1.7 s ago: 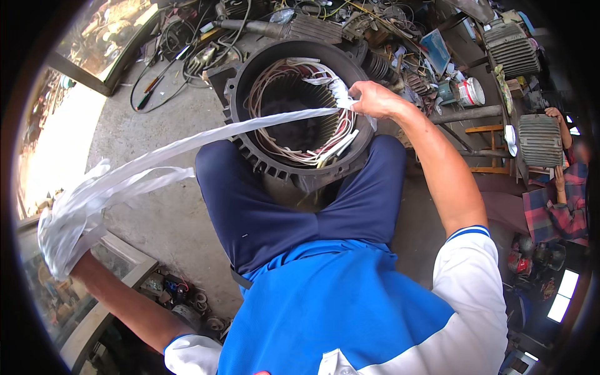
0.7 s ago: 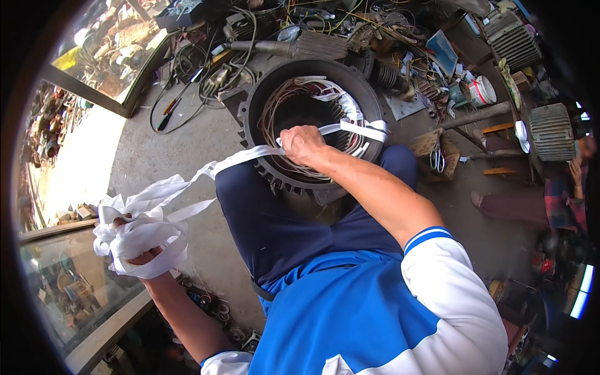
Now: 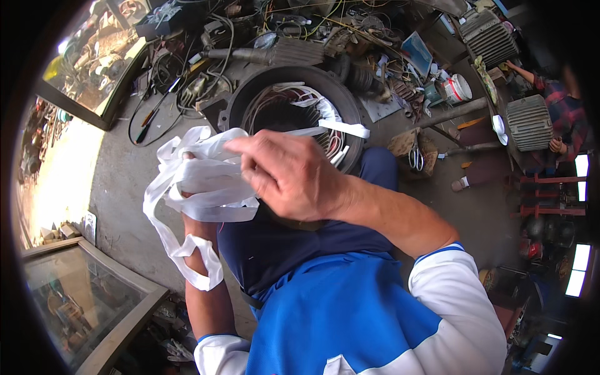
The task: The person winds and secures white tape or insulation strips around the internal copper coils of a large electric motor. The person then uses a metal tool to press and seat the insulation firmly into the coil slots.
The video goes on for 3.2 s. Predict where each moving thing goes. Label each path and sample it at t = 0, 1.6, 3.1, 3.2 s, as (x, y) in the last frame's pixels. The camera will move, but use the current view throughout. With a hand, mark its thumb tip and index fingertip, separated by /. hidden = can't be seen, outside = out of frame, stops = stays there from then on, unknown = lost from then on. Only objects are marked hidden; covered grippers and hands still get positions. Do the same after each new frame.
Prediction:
bundle of white cloth tape: (204, 178) (87, 367) (303, 176) (285, 172)
right hand: (248, 180)/(232, 160) (310, 143)/(305, 131) (343, 190)/(351, 158) (357, 181)/(366, 153)

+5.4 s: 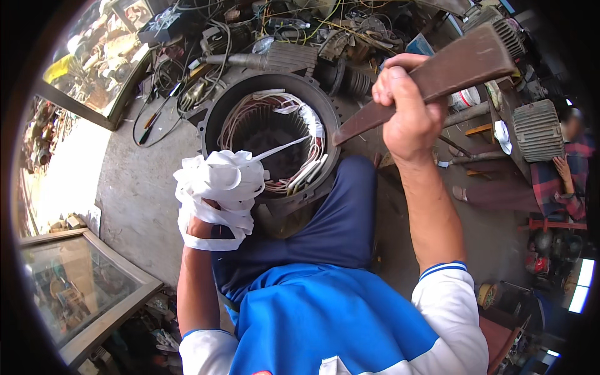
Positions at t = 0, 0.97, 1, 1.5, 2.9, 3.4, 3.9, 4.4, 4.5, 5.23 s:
bundle of white cloth tape: (221, 186) (222, 186) (221, 185) (220, 184) (220, 185) (220, 184) (224, 199) (274, 224) (272, 223) (255, 228)
long flat brown bar tool: (427, 84) (384, 92) (378, 90) (357, 88) (372, 146) (392, 137) (372, 93) (337, 139) (312, 131) (330, 144)
left hand: (219, 188)/(217, 185) (218, 187)/(217, 183) (218, 188)/(217, 183) (215, 188)/(214, 182) (220, 190)/(218, 177) (222, 190)/(220, 177) (227, 200)/(223, 187) (281, 255)/(284, 248) (282, 257)/(286, 250) (263, 234)/(271, 212)
right hand: (395, 72)/(387, 67) (360, 77)/(355, 74) (351, 77)/(346, 72) (318, 94)/(332, 98) (345, 138)/(352, 133) (374, 123)/(375, 114) (329, 123)/(331, 118) (357, 138)/(354, 129) (340, 132)/(339, 122) (353, 144)/(355, 140)

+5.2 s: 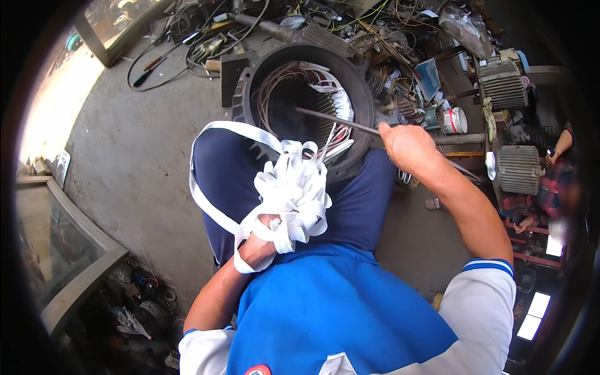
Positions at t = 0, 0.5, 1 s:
bundle of white cloth tape: (292, 195) (278, 192) (282, 195)
long flat brown bar tool: (377, 132) (379, 115) (323, 66)
left hand: (304, 203)/(312, 181) (296, 193)/(300, 166) (268, 163)/(290, 148)
right hand: (393, 138)/(393, 135) (396, 130)/(398, 121) (332, 80)/(335, 57)

